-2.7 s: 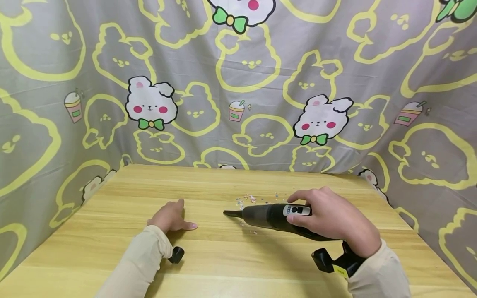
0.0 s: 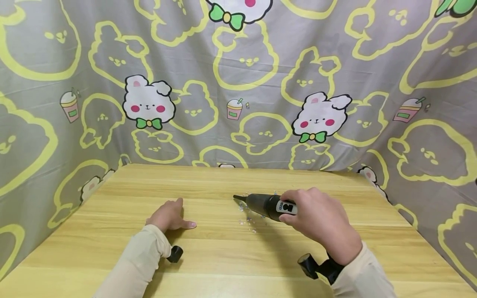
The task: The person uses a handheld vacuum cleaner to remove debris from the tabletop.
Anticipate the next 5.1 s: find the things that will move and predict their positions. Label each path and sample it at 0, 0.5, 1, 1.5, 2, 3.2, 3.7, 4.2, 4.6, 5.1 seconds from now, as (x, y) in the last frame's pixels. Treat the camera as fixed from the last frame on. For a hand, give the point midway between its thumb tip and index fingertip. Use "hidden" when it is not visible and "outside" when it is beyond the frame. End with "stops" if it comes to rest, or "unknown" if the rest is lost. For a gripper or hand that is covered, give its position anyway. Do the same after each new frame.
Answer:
black handheld vacuum cleaner: (273, 207) (274, 207) (274, 206) (275, 205) (278, 204) (281, 204) (278, 205) (278, 205) (281, 204) (284, 203)
right hand: (281, 213) (282, 212) (283, 210) (285, 208) (287, 206) (290, 203) (287, 202) (287, 203) (289, 201) (292, 199)

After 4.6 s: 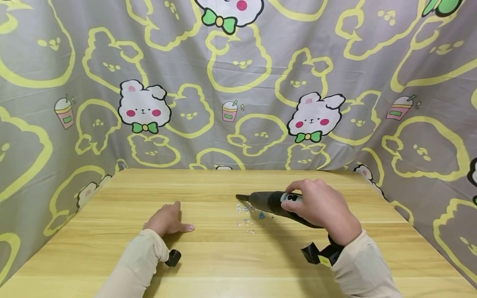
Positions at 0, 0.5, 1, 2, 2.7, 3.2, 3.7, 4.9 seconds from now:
black handheld vacuum cleaner: (277, 204) (280, 203) (283, 201) (285, 202) (284, 203) (283, 204) (282, 203) (289, 201)
right hand: (285, 201) (288, 199) (292, 197) (293, 199) (291, 202) (289, 204) (290, 203) (296, 198)

